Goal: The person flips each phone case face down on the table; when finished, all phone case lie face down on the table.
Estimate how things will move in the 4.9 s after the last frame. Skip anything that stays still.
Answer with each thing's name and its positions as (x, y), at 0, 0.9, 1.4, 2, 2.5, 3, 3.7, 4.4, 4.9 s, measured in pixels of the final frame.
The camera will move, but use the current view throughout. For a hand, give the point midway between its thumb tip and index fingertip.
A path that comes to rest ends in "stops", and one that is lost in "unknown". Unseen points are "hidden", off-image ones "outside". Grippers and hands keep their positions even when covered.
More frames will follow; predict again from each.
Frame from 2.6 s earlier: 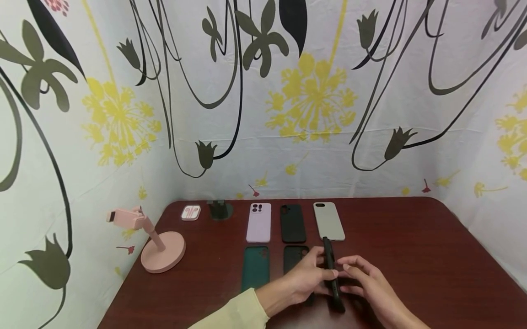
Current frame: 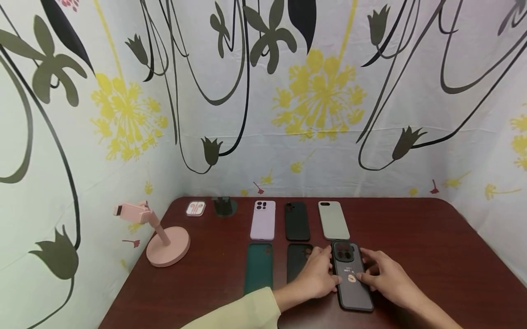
left hand: (343, 261) (345, 265) (347, 263) (322, 257) (300, 258) stops
right hand: (363, 261) (360, 262) (360, 257) (344, 261) (330, 261) (322, 263) (323, 263) (325, 261) (330, 256)

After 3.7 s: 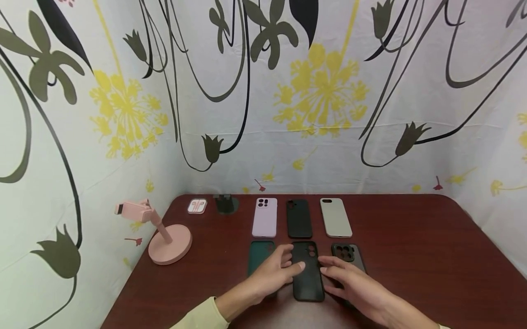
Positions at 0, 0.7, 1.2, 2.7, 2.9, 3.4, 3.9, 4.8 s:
right hand: (325, 261) (327, 259) (333, 254) (315, 256) (313, 257) (310, 259) (315, 259) (324, 256)

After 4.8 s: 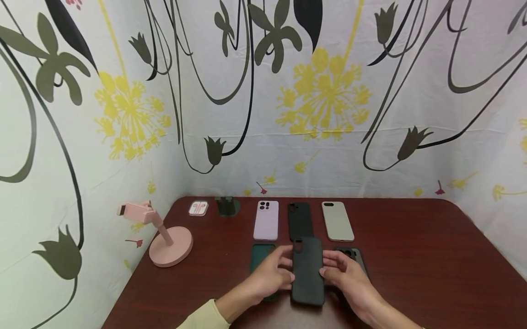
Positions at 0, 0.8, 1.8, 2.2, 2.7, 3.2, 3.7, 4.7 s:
left hand: (298, 261) (299, 263) (298, 263) (298, 264) (299, 264) (296, 255) (286, 250) (256, 252)
right hand: (326, 259) (324, 259) (323, 261) (321, 266) (319, 269) (313, 265) (296, 263) (274, 265)

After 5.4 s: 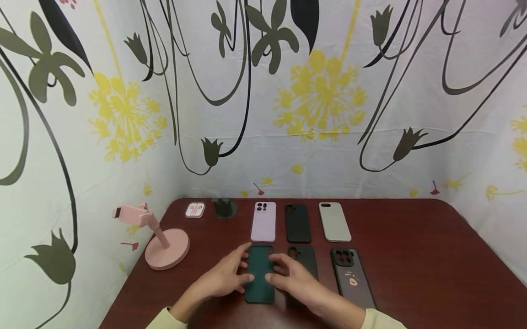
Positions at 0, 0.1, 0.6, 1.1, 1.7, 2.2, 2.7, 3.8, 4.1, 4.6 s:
left hand: (258, 259) (258, 260) (259, 260) (263, 258) (265, 257) (269, 253) (269, 250) (261, 251) (259, 251) (255, 251)
right hand: (272, 265) (272, 265) (274, 266) (280, 259) (285, 253) (282, 251) (279, 249) (275, 255) (275, 255) (274, 261)

